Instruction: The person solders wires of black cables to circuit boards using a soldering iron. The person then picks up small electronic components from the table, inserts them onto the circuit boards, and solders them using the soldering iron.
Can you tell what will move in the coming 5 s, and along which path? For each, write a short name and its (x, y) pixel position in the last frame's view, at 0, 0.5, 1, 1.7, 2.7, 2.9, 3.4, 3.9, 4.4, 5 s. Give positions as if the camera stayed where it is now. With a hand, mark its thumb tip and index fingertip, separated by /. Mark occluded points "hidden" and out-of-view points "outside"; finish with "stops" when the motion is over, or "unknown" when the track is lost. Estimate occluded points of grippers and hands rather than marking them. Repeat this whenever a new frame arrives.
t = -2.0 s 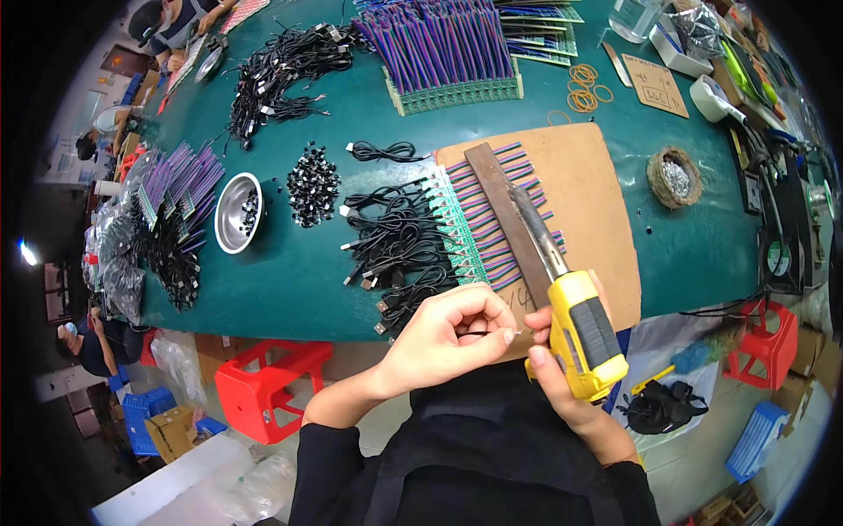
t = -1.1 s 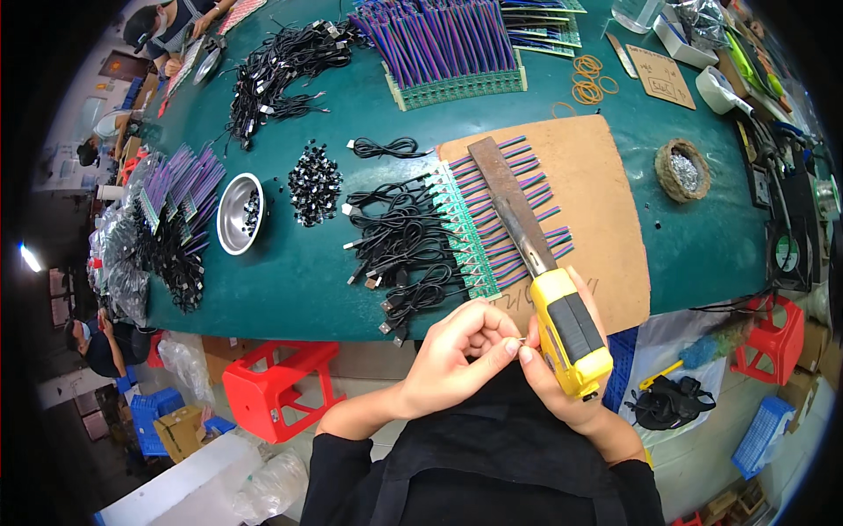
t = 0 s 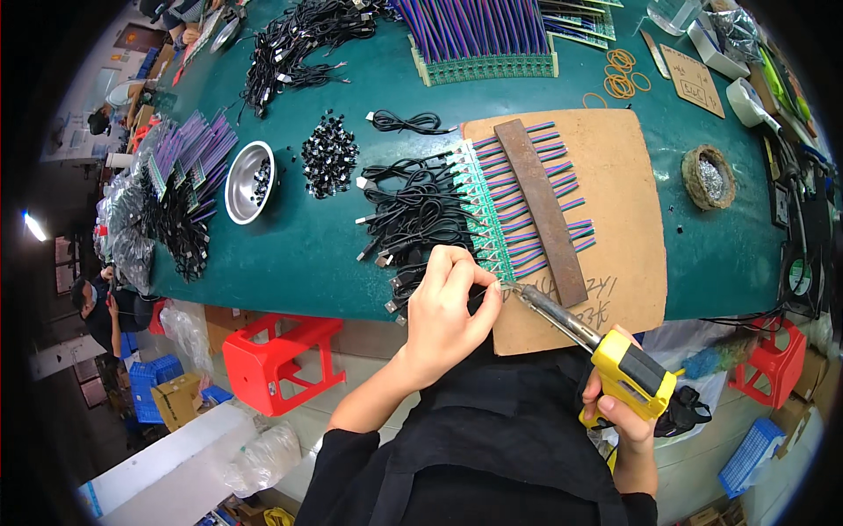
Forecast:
yellow soldering gun: (624, 368) (622, 371) (634, 360) (632, 360) (638, 360) (651, 306) (571, 215) (612, 216) (611, 208) (611, 215)
green circuit board strip with colored wires and black cables: (491, 213) (491, 213) (491, 213) (491, 213) (491, 213) (491, 213) (485, 211) (483, 221) (182, 166) (146, 174)
rusty flat metal bar: (544, 210) (544, 210) (544, 210) (544, 210) (544, 210) (544, 210) (544, 166) (594, 172) stops
left hand: (490, 285)/(486, 281) (492, 284)/(484, 281) (495, 288)/(487, 282) (478, 294)/(493, 278) (478, 282)/(490, 274) (481, 281)/(493, 273) (503, 318)/(504, 287) (491, 318)/(511, 293) (133, 229)/(116, 235) (257, 147)/(250, 131)
right hand: (604, 401)/(613, 328) (598, 403)/(609, 334) (608, 392)/(625, 318) (610, 391)/(623, 314) (614, 389)/(628, 317) (610, 333)/(679, 270) (562, 240)/(586, 169) (615, 235)/(635, 172) (609, 238)/(633, 176) (604, 233)/(635, 175)

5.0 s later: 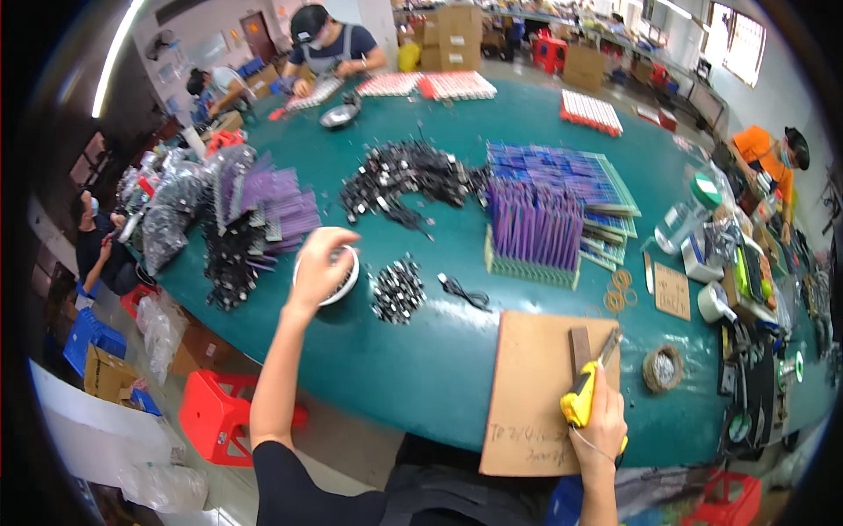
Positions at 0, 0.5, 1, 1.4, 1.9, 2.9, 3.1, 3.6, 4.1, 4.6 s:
yellow soldering gun: (582, 391) (580, 396) (597, 394) (564, 399) (615, 394) (586, 425) (581, 424) (576, 413) (562, 404) (554, 398)
green circuit board strip with colored wires: (533, 267) (533, 267) (506, 263) (503, 375) stops
rusty flat metal bar: (581, 360) (578, 362) (588, 362) (554, 364) (528, 388) stops
small black electronic component: hidden hidden hidden hidden hidden hidden (423, 291) (463, 305) (486, 328) (486, 331)
left hand: (351, 253)/(352, 238) (490, 264)/(473, 261) (471, 234)/(471, 227) (496, 331)/(493, 310) (468, 302)/(475, 287) (415, 298)/(416, 293) (417, 296)/(419, 289) (457, 306)/(453, 305) (481, 330)/(481, 322) (481, 333)/(479, 321)
right hand: (575, 403)/(605, 366) (578, 412)/(603, 369) (587, 414)/(617, 370) (549, 418)/(589, 373) (593, 409)/(629, 366) (575, 446)/(569, 414) (569, 443)/(564, 412) (562, 434)/(558, 401) (544, 421)/(544, 394) (533, 412)/(537, 393)

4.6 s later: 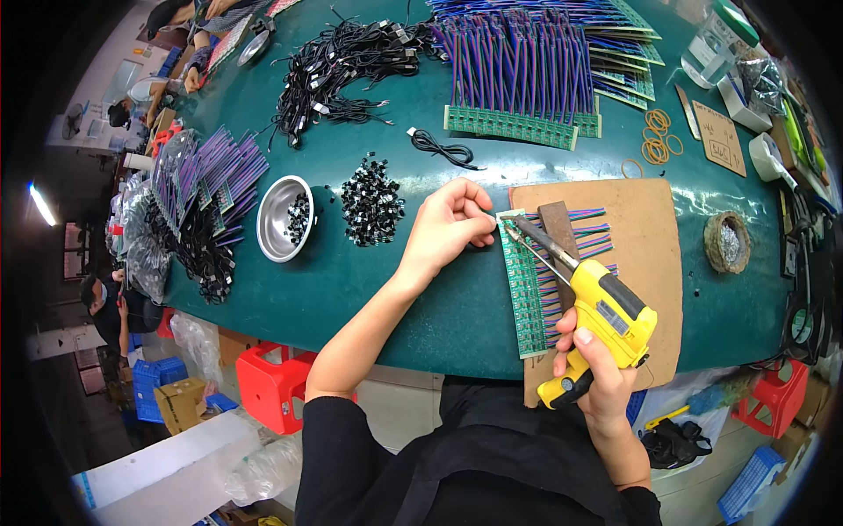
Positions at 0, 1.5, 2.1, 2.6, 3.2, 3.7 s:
yellow soldering gun: (605, 308) (634, 324) (620, 322) (614, 323) stops
small black electronic component: hidden (465, 206) (485, 214) (491, 229) (498, 231) hidden
left hand: (491, 222)/(485, 208) (464, 211)/(467, 201) (478, 214)/(483, 213) (486, 224)/(486, 213) (493, 231)/(487, 210) unknown
right hand: (579, 332)/(580, 300) (611, 349)/(611, 307) (596, 348)/(593, 307) (590, 348)/(588, 309) (574, 347)/(579, 313) (577, 348)/(583, 315)

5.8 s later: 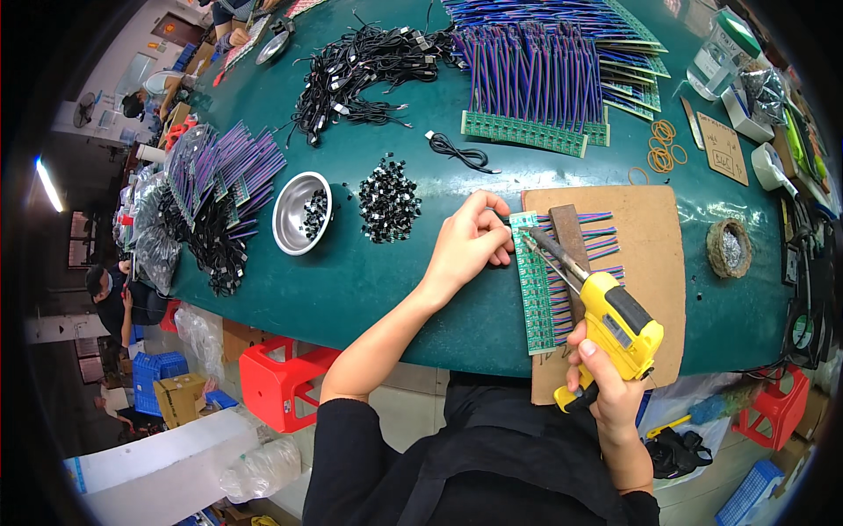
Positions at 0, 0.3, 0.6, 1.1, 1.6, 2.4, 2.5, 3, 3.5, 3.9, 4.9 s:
yellow soldering gun: (614, 320) (607, 315) (608, 318) (609, 324) (733, 318) hidden hidden (710, 372) (677, 343) (621, 290) (640, 316)
coiled black USB cable: (460, 153) (460, 153) (460, 153) (460, 153) (460, 153) (460, 153) (460, 153) (460, 153) (476, 164) (531, 314) (491, 225)
right hand: (584, 345)/(588, 312) (581, 342)/(586, 310) (581, 344)/(585, 313) (581, 349)/(587, 315) (716, 321)/(749, 294) (822, 347)/(833, 306) unknown

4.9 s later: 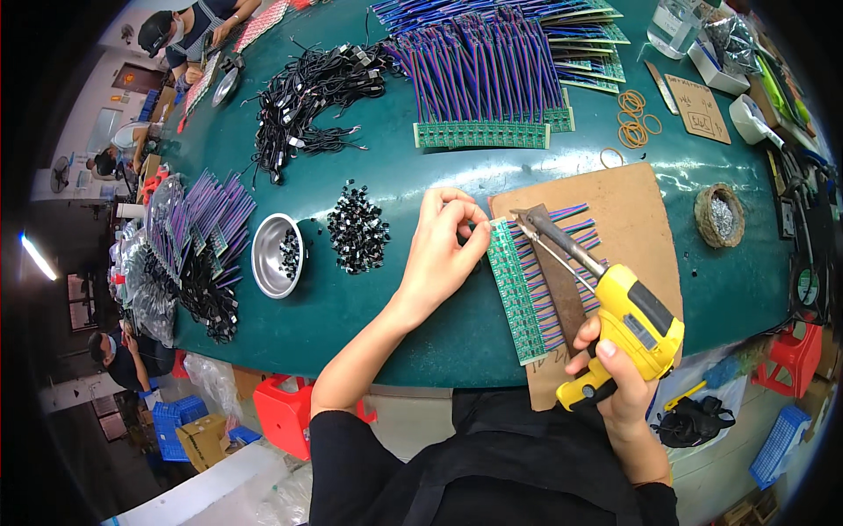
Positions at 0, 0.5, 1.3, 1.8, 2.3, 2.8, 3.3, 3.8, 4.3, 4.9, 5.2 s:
yellow soldering gun: (630, 313) (609, 319) (615, 309) (603, 305) (625, 311) (659, 315) (665, 318) (648, 322) (620, 330) (608, 331) (602, 331)
coiled black USB cable: (465, 234) (474, 244) (474, 242) (467, 229) (466, 227) (465, 252) (520, 179) stops
small black electronic component: hidden hidden hidden hidden hidden hidden hidden (361, 174) (480, 245) (486, 252) (488, 251)
left hand: (487, 227)/(481, 222) (493, 233)/(480, 227) (491, 231)/(480, 228) (488, 227)/(481, 226) (489, 228)/(481, 228) (457, 258)/(455, 220) (349, 170)/(355, 163) (355, 177)/(354, 174) (475, 246)/(475, 236) (479, 249)/(473, 232) (482, 250)/(475, 233)
right hand: (603, 344)/(601, 305) (581, 344)/(581, 322) (588, 338)/(589, 305) (576, 333)/(576, 310) (600, 340)/(598, 307) (636, 336)/(639, 298) (641, 342)/(644, 306) (624, 348)/(627, 303) (594, 361)/(595, 320) (582, 359)/(585, 321) (576, 358)/(580, 319)

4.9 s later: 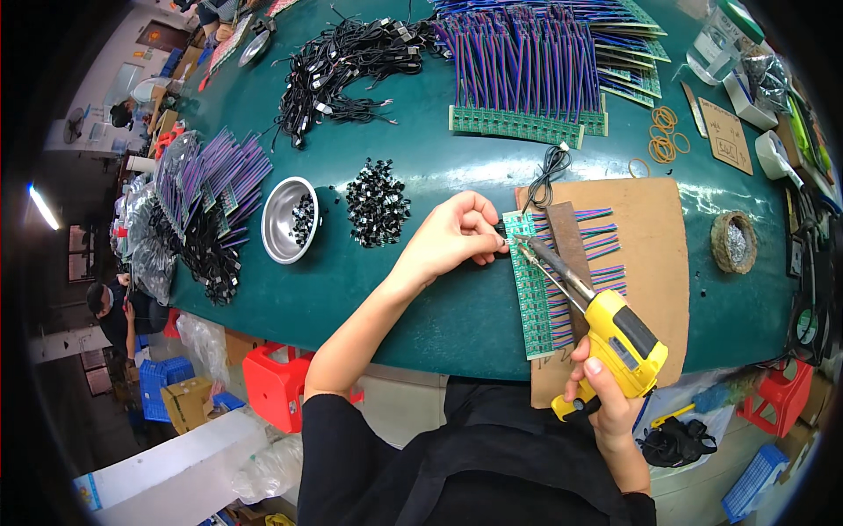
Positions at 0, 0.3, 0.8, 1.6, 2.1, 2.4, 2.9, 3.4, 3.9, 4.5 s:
yellow soldering gun: (618, 337) (612, 336) (616, 338) (615, 340) (630, 339) (642, 344) (637, 344) (623, 346) (615, 347) (610, 348)
left hand: (499, 239)/(494, 221) (501, 240)/(496, 223) (503, 241)/(497, 224) (503, 240)/(498, 223) (502, 241)/(496, 223) (460, 222)/(459, 211) (415, 196)/(405, 198) (501, 250)/(499, 242) (503, 253)/(492, 224) (502, 253)/(491, 222)
right hand: (590, 360)/(596, 324) (584, 359)/(591, 321) (588, 361)/(595, 326) (585, 366)/(596, 325) (600, 363)/(607, 326) (615, 364)/(616, 331) (611, 367)/(616, 333) (597, 373)/(604, 332) (587, 372)/(594, 332) (583, 373)/(591, 333)

